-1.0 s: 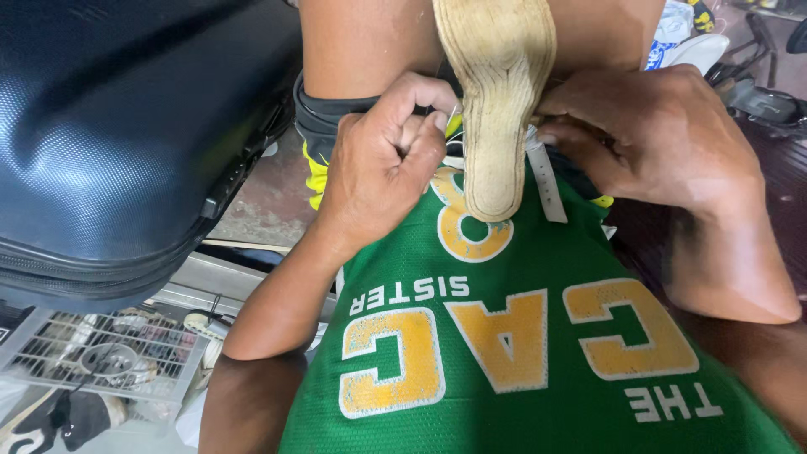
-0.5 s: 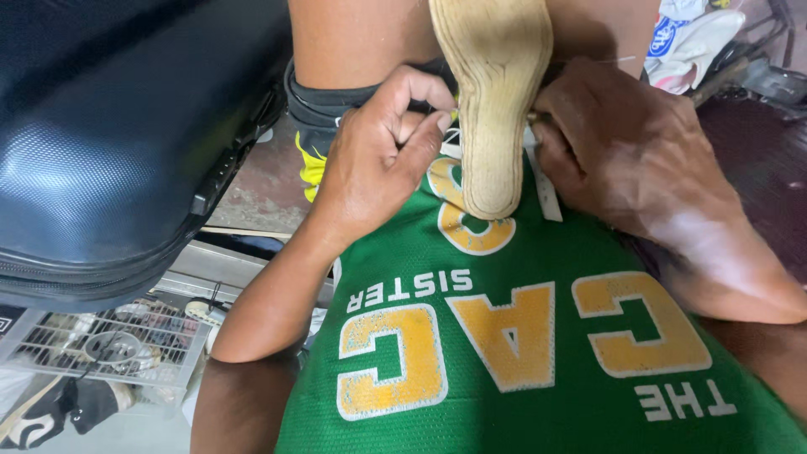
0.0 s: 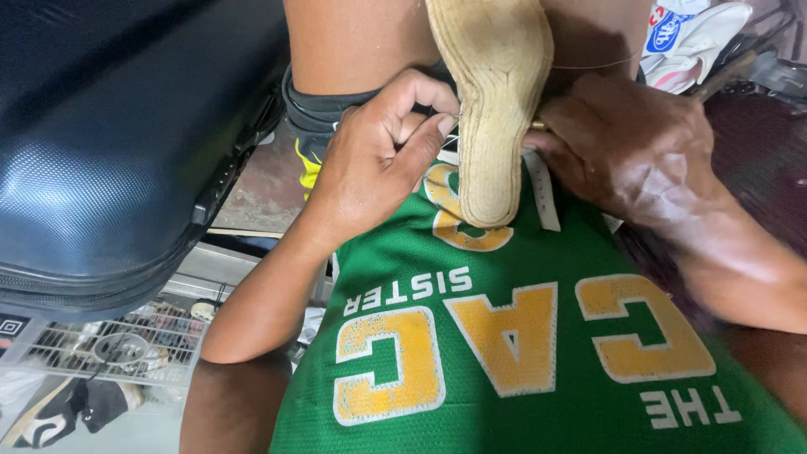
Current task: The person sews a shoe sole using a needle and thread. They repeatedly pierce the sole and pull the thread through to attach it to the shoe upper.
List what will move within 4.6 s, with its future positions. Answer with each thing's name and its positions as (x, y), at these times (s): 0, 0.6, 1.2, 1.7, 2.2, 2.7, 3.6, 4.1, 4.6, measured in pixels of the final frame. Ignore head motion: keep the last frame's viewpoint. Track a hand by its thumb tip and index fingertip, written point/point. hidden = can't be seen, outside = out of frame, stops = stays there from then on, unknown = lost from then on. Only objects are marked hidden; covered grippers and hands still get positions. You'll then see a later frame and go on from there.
stitching awl with wooden handle: (590, 124) (612, 122) (665, 111) (659, 117) (637, 125) (658, 111) (581, 147) (644, 125) (637, 132)
thin white thread: (454, 120) (453, 115) (461, 118) (458, 115) (434, 126) (460, 125) (519, 124) (557, 108) (561, 118)
left hand: (444, 124)/(444, 114) (488, 147)/(457, 111) (487, 143)/(439, 89) (479, 142)/(438, 76) (482, 131)/(458, 66) (515, 157)/(511, 86) (503, 154)/(502, 86) (510, 148)/(504, 91) (551, 135)/(554, 107)
right hand: (526, 141)/(561, 126) (536, 141)/(567, 122) (539, 135)/(602, 124) (539, 139)/(611, 139) (566, 143)/(582, 116) (524, 142)/(568, 129) (523, 123)/(534, 126) (586, 103)/(593, 108) (573, 116)/(578, 110)

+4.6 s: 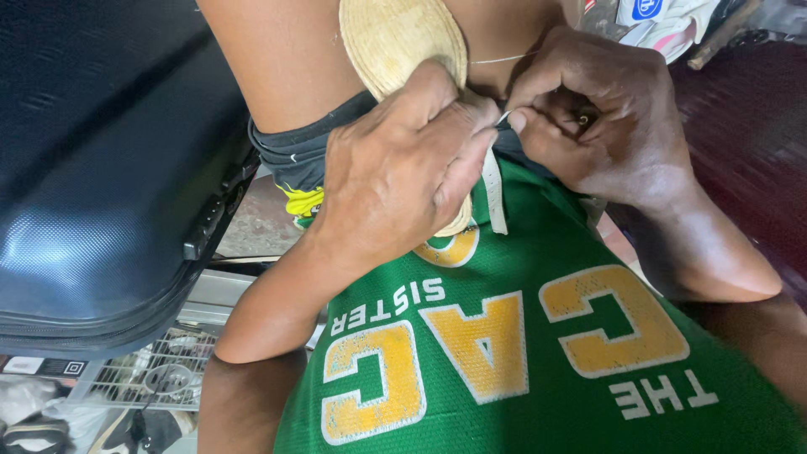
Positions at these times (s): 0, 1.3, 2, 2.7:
left hand: (490, 138)/(485, 112) (487, 145)/(475, 109) (479, 124)/(467, 122) (482, 139)/(466, 107)
right hand: (521, 112)/(521, 108) (510, 104)/(517, 99) (511, 100)/(519, 99) (508, 95)/(521, 92)

